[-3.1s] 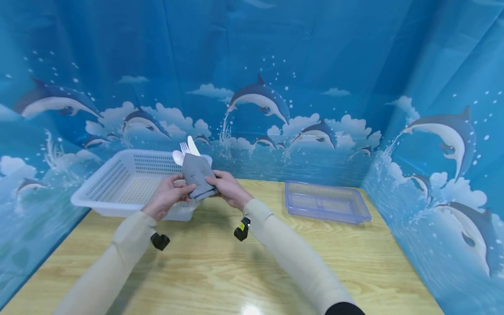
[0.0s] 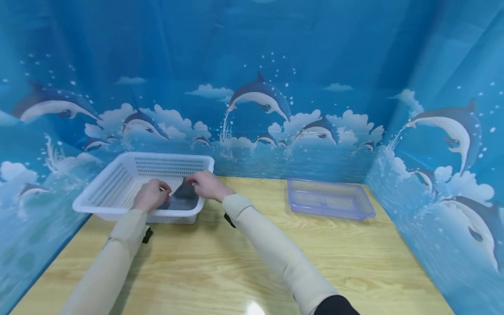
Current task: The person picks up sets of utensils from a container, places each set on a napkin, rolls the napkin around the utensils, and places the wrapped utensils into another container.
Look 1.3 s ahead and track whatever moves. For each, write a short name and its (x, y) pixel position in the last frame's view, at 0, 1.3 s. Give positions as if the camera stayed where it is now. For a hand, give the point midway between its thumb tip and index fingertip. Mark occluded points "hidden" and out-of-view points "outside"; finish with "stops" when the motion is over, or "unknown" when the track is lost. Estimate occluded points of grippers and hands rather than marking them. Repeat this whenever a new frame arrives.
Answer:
left hand: (169, 193) (228, 194)
right hand: (188, 183) (276, 201)

